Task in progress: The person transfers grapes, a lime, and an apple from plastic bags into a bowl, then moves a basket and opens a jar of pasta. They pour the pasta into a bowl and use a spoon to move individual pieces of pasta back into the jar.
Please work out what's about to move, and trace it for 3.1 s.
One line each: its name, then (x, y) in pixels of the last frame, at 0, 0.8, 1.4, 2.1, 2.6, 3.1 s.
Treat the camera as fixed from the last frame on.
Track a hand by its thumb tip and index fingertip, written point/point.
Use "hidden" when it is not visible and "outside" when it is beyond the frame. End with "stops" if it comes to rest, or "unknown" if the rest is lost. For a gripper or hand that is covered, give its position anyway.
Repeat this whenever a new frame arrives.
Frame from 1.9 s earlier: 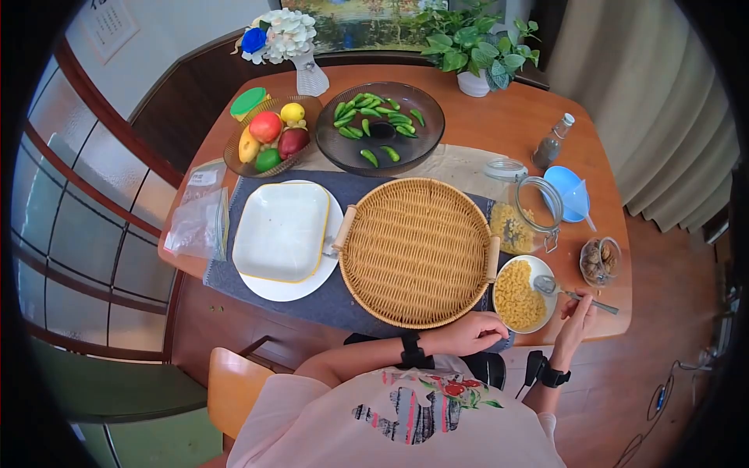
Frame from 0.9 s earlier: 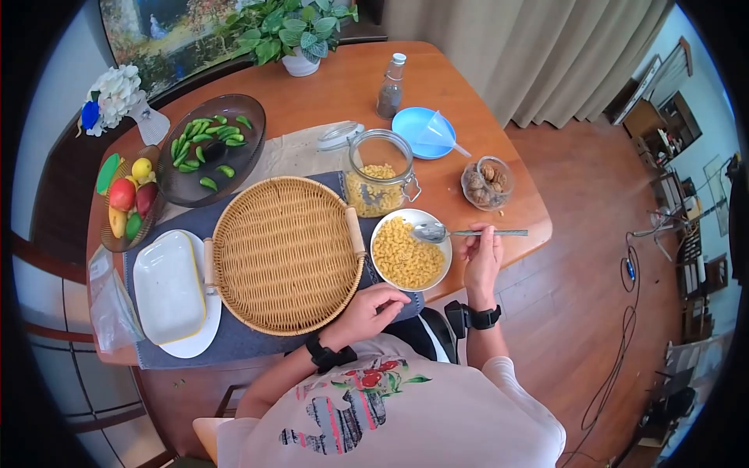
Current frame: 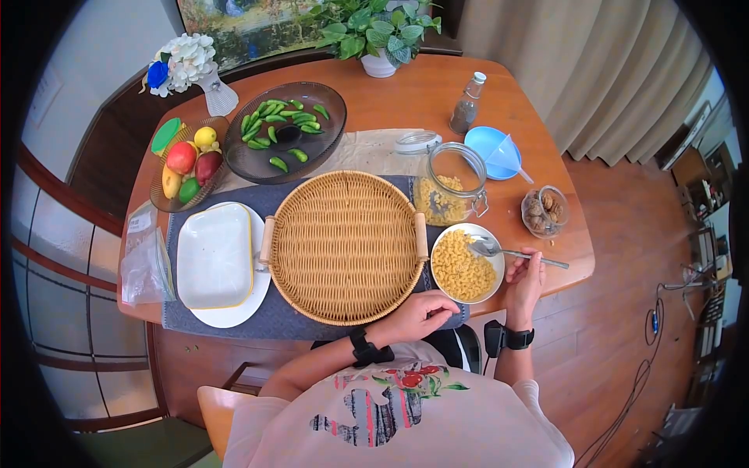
metal spoon: (513, 253) (523, 256) (517, 205) (507, 250) (509, 252) (514, 254)
right hand: (540, 253)/(525, 250) (557, 254)/(539, 251) (532, 227)/(525, 207) (530, 247)/(514, 248) (528, 249)/(511, 249) (537, 250)/(520, 251)

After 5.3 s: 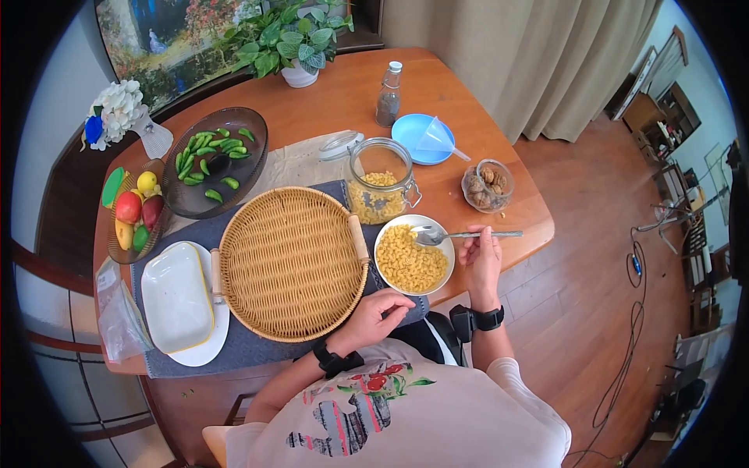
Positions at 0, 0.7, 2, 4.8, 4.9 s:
metal spoon: (461, 235) (442, 184) (465, 234) stops
right hand: (490, 227)/(471, 228) (463, 204)/(450, 184) (489, 225)/(472, 229) (498, 225)/(480, 228) (502, 224)/(484, 227)

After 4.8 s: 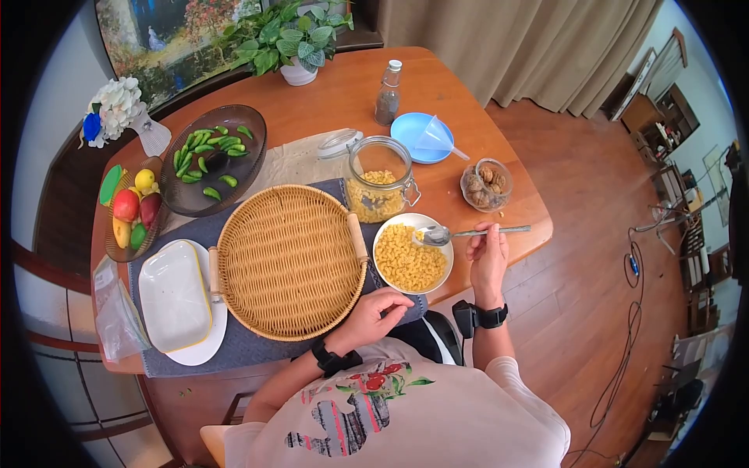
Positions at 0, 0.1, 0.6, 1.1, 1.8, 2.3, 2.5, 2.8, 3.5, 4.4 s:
metal spoon: (465, 234) (468, 233) (446, 177) (468, 229) (454, 231) (460, 231) (463, 230) (474, 207) (466, 203) (457, 232)
right hand: (497, 224)/(479, 227) (501, 223)/(483, 226) (471, 192)/(455, 176) (497, 214)/(478, 219) (462, 222)/(449, 228) (478, 221)/(462, 225) (484, 220)/(467, 224) (502, 200)/(481, 201) (487, 209)/(470, 200) (474, 223)/(457, 227)

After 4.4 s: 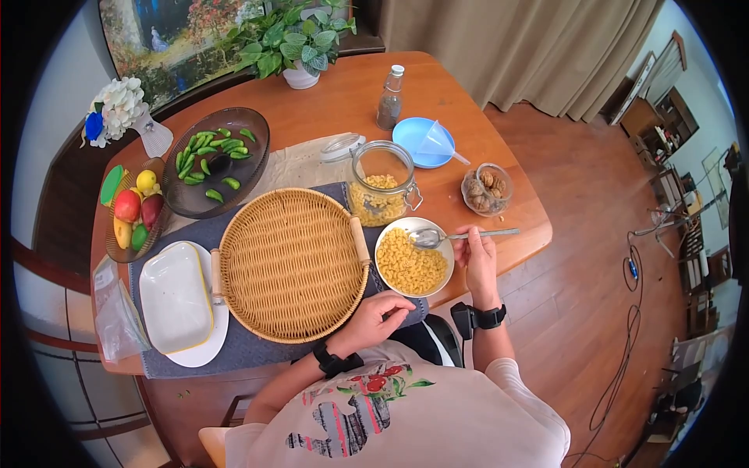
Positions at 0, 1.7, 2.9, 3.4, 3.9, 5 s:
metal spoon: (458, 236) (471, 224) (461, 236) (458, 238) (471, 223) (494, 245)
right hand: (475, 227)/(458, 231) (498, 215)/(481, 217) (471, 228)/(460, 234) (475, 229)/(461, 234) (497, 215)/(480, 217) (515, 246)/(497, 240)

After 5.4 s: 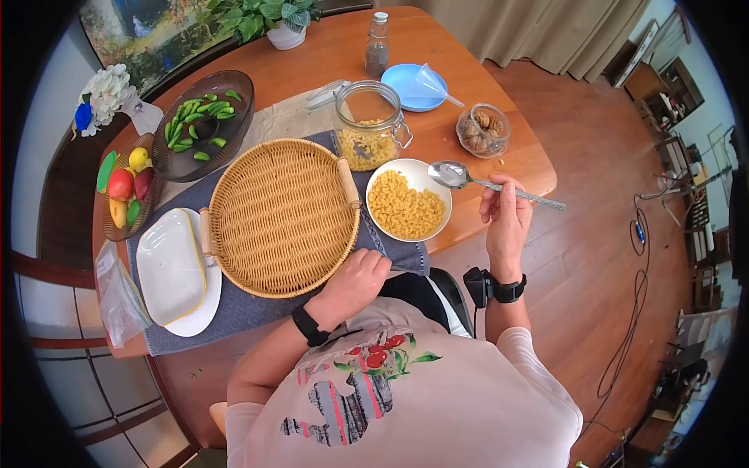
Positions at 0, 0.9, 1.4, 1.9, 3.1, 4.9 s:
metal spoon: (489, 186) (469, 186) (447, 179) (464, 178) (476, 177) (462, 182)
left hand: (379, 276)/(382, 268) (404, 262)/(403, 253) (398, 249)/(396, 244) stops
right hand: (510, 185)/(492, 179) (480, 182)/(467, 181) (457, 173)/(446, 174) (484, 171)/(470, 172) stops

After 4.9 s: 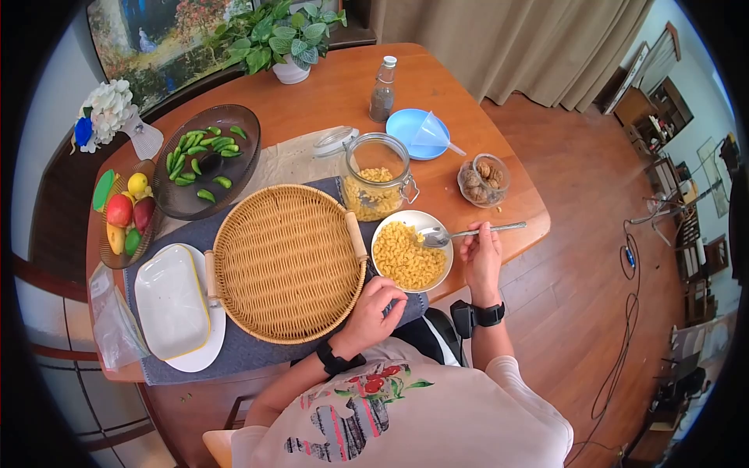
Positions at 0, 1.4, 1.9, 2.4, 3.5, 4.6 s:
metal spoon: (463, 234) (460, 227) (459, 228) (466, 211) (450, 227) (468, 187)
right hand: (487, 223)/(472, 228) (473, 219)/(460, 223) (478, 220)/(463, 224) (496, 202)/(475, 202) (465, 219)/(452, 222) (499, 185)/(476, 182)

